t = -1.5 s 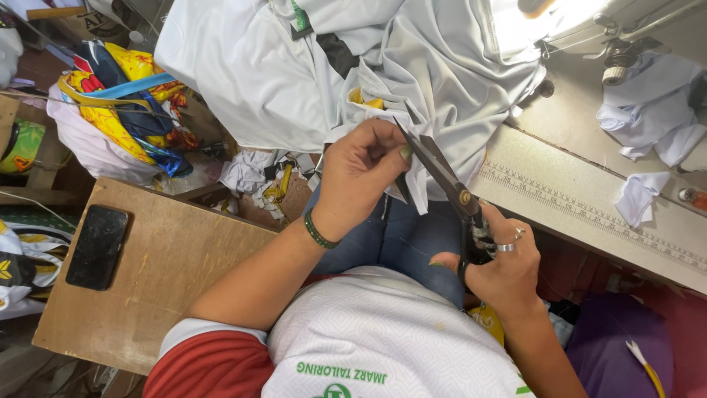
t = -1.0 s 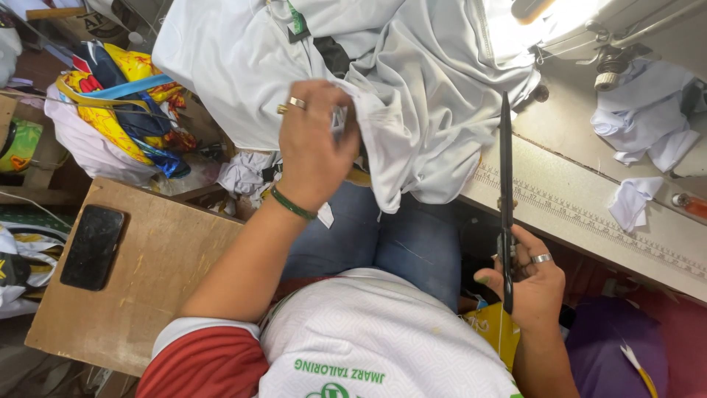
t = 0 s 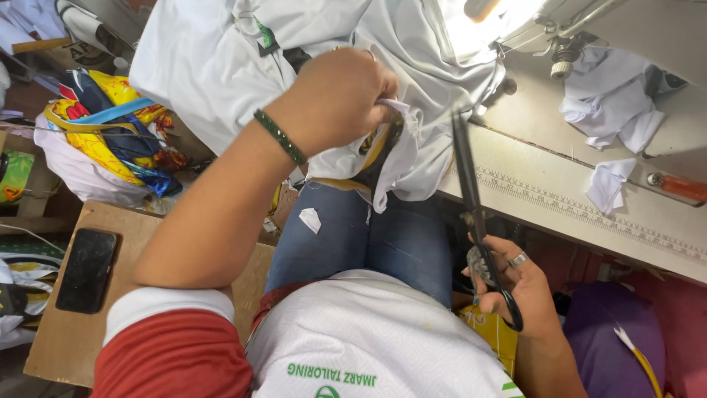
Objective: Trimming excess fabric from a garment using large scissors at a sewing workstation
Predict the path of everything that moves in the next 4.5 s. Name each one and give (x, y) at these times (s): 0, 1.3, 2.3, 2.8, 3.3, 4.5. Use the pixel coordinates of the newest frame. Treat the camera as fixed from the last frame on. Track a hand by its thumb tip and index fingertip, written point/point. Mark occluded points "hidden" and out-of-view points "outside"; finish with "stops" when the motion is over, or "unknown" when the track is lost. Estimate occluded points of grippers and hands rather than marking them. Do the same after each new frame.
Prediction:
large black tailor's scissors: (476, 216) (444, 198) (456, 204) (460, 200) (429, 209) (395, 198)
white jersey with yellow and black trim: (425, 105) (409, 98) (423, 98) (425, 99) (386, 111) (381, 117)
left hand: (395, 116)/(376, 113) (351, 106)/(349, 112) (417, 119)/(401, 127) (411, 121)/(425, 123) (270, 137)/(284, 111) (289, 144)/(288, 141)
right hand: (484, 308)/(478, 240) (461, 278)/(434, 226) (452, 290)/(463, 211) (450, 277)/(469, 221) (428, 290)/(439, 216) (402, 258)/(415, 215)

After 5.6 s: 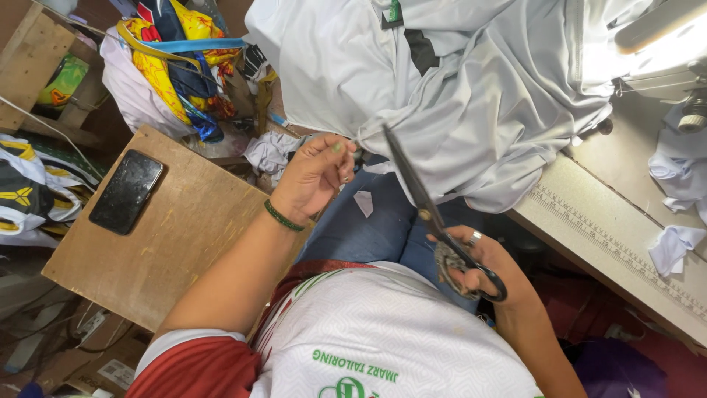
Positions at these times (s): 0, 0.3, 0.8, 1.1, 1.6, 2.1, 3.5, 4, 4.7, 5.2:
large black tailor's scissors: (428, 214) (506, 213) (655, 192) outside (520, 182) (585, 132) (525, 236) (523, 226) (521, 217) (543, 237)
white jersey with yellow and black trim: (475, 127) (476, 127) (508, 141) (503, 132) (490, 112) (494, 125) (504, 127) stops
left hand: (344, 140)/(352, 143) (382, 146)/(379, 160) (500, 232)/(508, 230) (447, 168)/(448, 160) (448, 4)/(450, 21) (532, 193)/(536, 179) (451, 147)/(488, 139) (450, 172)/(491, 160) (444, 174)/(466, 175) (444, 170)/(476, 168)
right hand: (472, 287)/(432, 240) (496, 292)/(500, 227) (554, 228)/(625, 203) (630, 246)/outside (493, 246)/(520, 206) (528, 185)/(589, 157) (504, 291)/(555, 246) (497, 272)/(558, 240) (494, 266)/(555, 225) (512, 277)/(576, 246)

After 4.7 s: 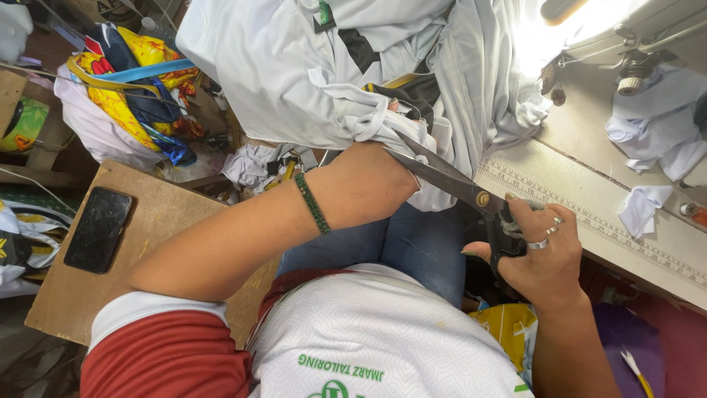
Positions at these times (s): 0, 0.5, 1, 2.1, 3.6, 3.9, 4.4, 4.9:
large black tailor's scissors: (481, 199) (508, 215) (487, 210) (615, 203) (464, 209) (506, 202) (564, 172) (562, 172)
white jersey with yellow and black trim: (447, 111) (446, 110) (443, 109) (452, 70) (386, 80) (372, 60) (356, 47) (395, 99)
left hand: (398, 167)/(421, 165) (396, 163)/(426, 156) (400, 170)/(432, 159) (429, 196)/(459, 179) (252, 104)/(261, 100) (220, 79)/(218, 45) (312, 15)/(308, 14) (363, 202)/(374, 196)
right hand: (462, 251)/(513, 203) (484, 259)/(539, 220) (466, 246)/(519, 211) (547, 245)/(617, 220) (464, 279)/(464, 222) (486, 268)/(516, 216) (516, 217)/(587, 186) (515, 216)/(584, 185)

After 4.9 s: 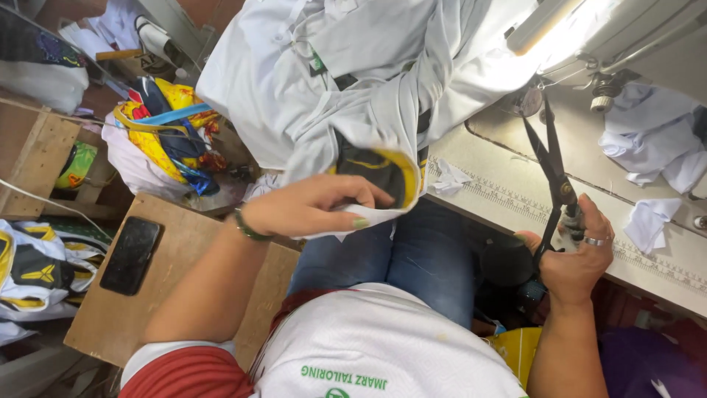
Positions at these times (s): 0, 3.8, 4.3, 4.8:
large black tailor's scissors: (561, 188) (586, 169) (579, 188) (571, 190)
white jersey with yellow and black trim: (381, 127) hidden (239, 312) (300, 280)
white jersey with yellow and black trim: hidden (414, 102) (414, 102) (436, 83)
right hand: (518, 233)/(584, 201) (543, 218)/(598, 183) (541, 233)/(595, 192) (533, 238)/(593, 201)

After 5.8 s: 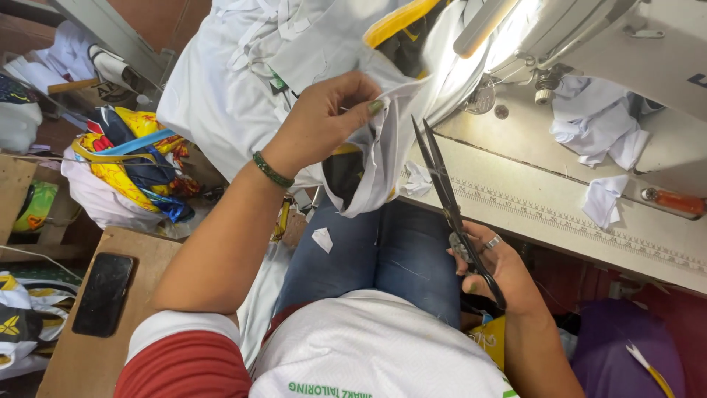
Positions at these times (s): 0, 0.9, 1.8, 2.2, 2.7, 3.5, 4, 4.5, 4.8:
large black tailor's scissors: (453, 213) (449, 217) (558, 185) (553, 182) (554, 181) (469, 242) (468, 227) (469, 221) (469, 218)
white jersey with yellow and black trim: (392, 99) (407, 103) (415, 111) (535, 37) (399, 116) (391, 136) (413, 134) (411, 139) (400, 137)
left hand: (377, 104)/(382, 108) (391, 76)/(427, 130) (391, 172)/(402, 167) outside (325, 113)/(339, 70) (453, 80)/(449, 83) (473, 121)/(467, 124) (465, 141)/(460, 144) (457, 142)/(454, 143)
right hand: (456, 286)/(459, 222) (466, 296)/(454, 223) (521, 230)/(580, 191) (523, 227)/(578, 191) (521, 228)/(580, 188) (455, 323)/(472, 251) (444, 299)/(467, 232) (446, 299)/(468, 231) (444, 286)/(473, 234)

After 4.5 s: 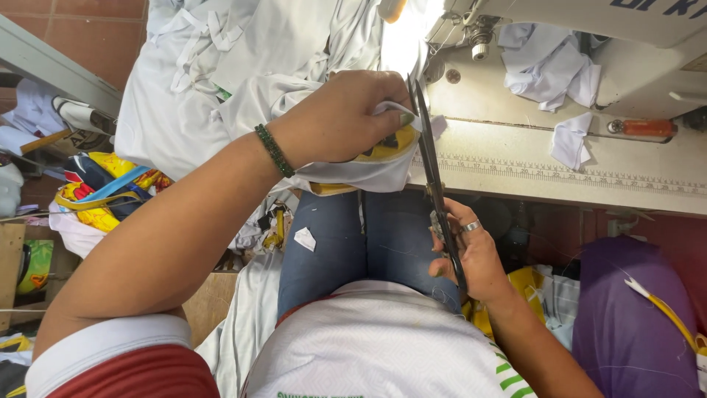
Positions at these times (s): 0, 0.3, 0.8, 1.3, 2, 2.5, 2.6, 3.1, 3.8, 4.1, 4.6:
large black tailor's scissors: (436, 190) (437, 187) (554, 124) (396, 167) (444, 235) (437, 225) (437, 226) (429, 216) (417, 206) stops
white jersey with yellow and black trim: (348, 122) (339, 122) (370, 123) (339, 124) (362, 143) (362, 141) (360, 140) (349, 136) (344, 129) (342, 128) (332, 128)
left hand: (405, 112)/(404, 116) (398, 115)/(399, 117) (324, 146)/(352, 115) (232, 120)/(211, 100) (362, 191)/(353, 179) (370, 192)/(364, 177) (369, 193)/(363, 177) (355, 185)/(338, 156) (351, 182)/(319, 143) (349, 183)/(324, 147) (322, 165)/(310, 143)
right hand: (428, 270)/(439, 200) (426, 258)/(445, 202) (518, 111)/(562, 91) (400, 222)/(412, 179) (444, 288)/(467, 237) (431, 278)/(455, 224) (432, 282)/(453, 228) (427, 265)/(443, 218) (412, 258)/(434, 203) stops

